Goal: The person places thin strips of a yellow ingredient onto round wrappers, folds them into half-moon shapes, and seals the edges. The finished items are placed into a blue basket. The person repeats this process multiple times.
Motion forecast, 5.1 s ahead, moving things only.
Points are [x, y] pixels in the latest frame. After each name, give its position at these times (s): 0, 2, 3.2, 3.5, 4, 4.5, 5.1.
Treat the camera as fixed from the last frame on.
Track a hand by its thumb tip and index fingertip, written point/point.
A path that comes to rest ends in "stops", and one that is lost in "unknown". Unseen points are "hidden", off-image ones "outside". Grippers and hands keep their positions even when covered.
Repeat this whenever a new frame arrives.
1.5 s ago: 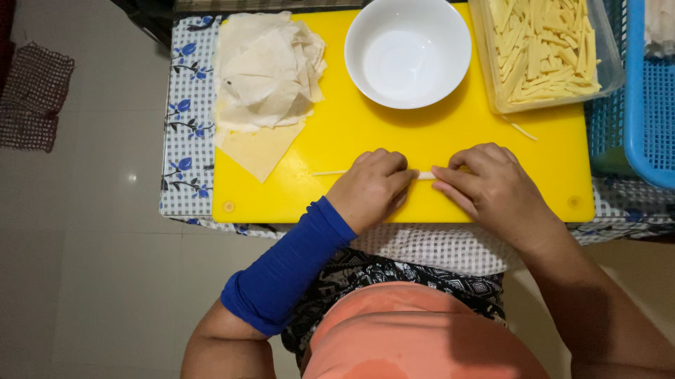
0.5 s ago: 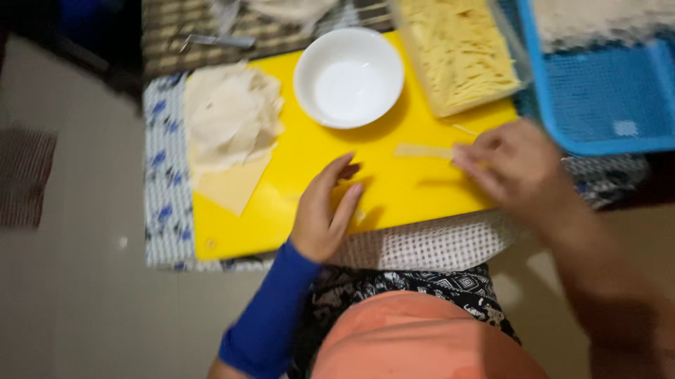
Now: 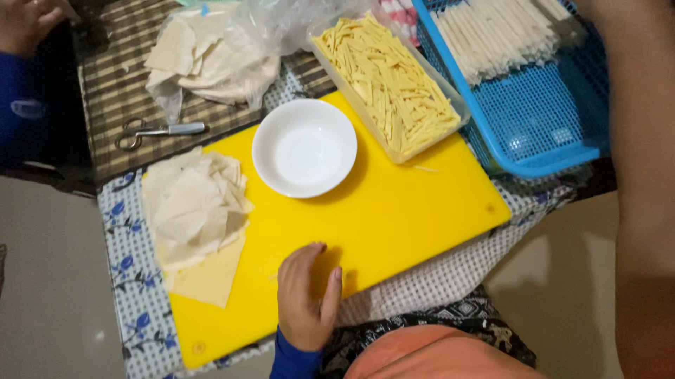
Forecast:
fan-shaped pale wrapper: hidden hidden [362, 263] [376, 250] [376, 250] [376, 250] [382, 248]
left hand: [336, 271]/[318, 248] [339, 263]/[331, 248] [346, 237]/[346, 232] [384, 203]/[379, 185] [379, 93]/[383, 88] [264, 99]/[260, 68] [428, 295]/[386, 253]

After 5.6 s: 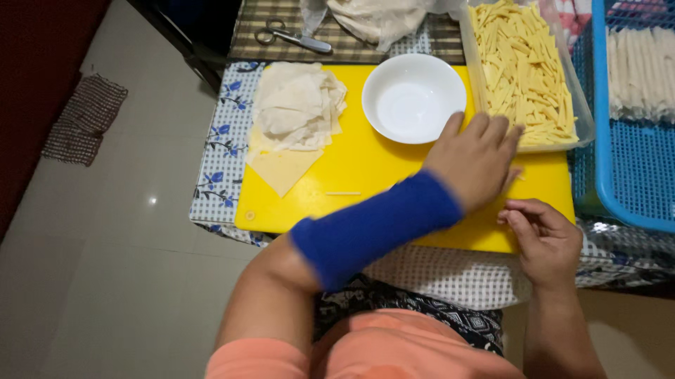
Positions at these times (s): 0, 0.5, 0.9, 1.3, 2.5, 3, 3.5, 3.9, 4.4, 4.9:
fan-shaped pale wrapper: [422, 207] [427, 205] [427, 205] [413, 200] [406, 186] stops
thin yellow cheese strip: [512, 168] [512, 168] [512, 168] [512, 168] [418, 217] [417, 213] hidden hidden hidden hidden
left hand: [511, 174]/[508, 133] [373, 23]/[372, 6] [425, 186]/[431, 156] [411, 240]/[399, 198] [400, 228]/[402, 217] [398, 227]/[406, 215] [403, 226]/[408, 214] [407, 223]/[404, 218] [407, 228]/[407, 216] [406, 231]/[405, 222]
right hand: [512, 213]/[511, 203] [517, 213]/[516, 203] [540, 209]/[543, 202] [508, 178]/[515, 163] [434, 224]/[431, 208] [429, 223]/[423, 208] [422, 225]/[422, 209] stops

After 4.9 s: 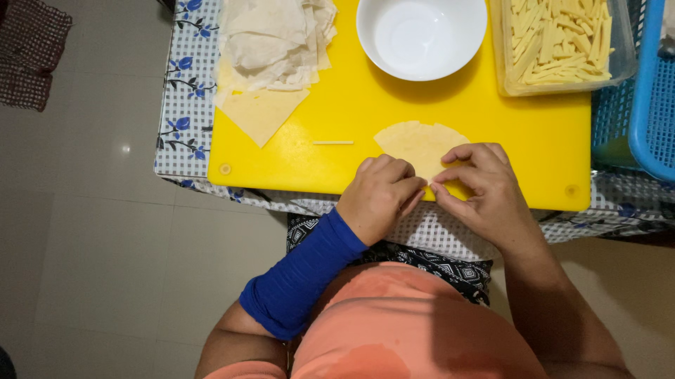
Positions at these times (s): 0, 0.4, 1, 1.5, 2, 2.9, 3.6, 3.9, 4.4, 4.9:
fan-shaped pale wrapper: [422, 147] [423, 147] [423, 147] [423, 147] [423, 145] [431, 147] [421, 145] [420, 151] [413, 171] [412, 171]
left hand: [421, 197]/[420, 187] [424, 192]/[420, 185] [424, 186]/[418, 180] [424, 186]/[418, 179] [421, 186]/[424, 172] [461, 222]/[444, 157] [461, 215]/[451, 136] [426, 210]/[435, 160] [412, 214]/[414, 178] [418, 218]/[418, 176]
right hand: [435, 191]/[441, 178] [433, 194]/[436, 181] [431, 194]/[435, 179] [432, 189]/[435, 176] [435, 187]/[438, 173] [490, 190]/[493, 168] [450, 176]/[451, 159] [435, 185]/[439, 174] [440, 155]/[452, 128] [376, 70]/[414, 59]

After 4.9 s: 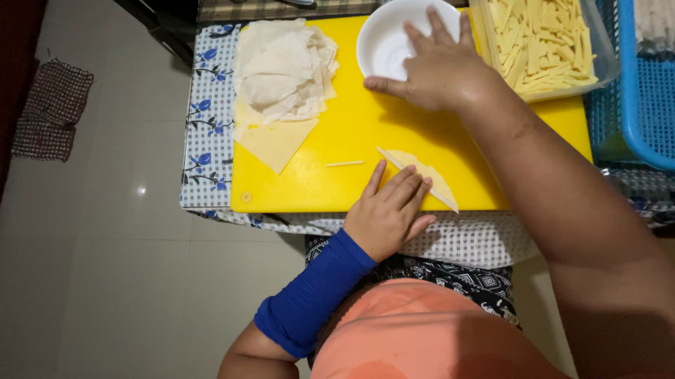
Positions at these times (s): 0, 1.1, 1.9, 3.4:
fan-shaped pale wrapper: [420, 177] [416, 173] [419, 170] [449, 142]
left hand: [431, 221]/[425, 180] [418, 202]/[420, 180] [430, 208]/[427, 175] [369, 180]/[360, 149]
right hand: [374, 89]/[408, 75] [449, 244]/[436, 177] [449, 231]/[447, 157] [470, 147]/[472, 122]

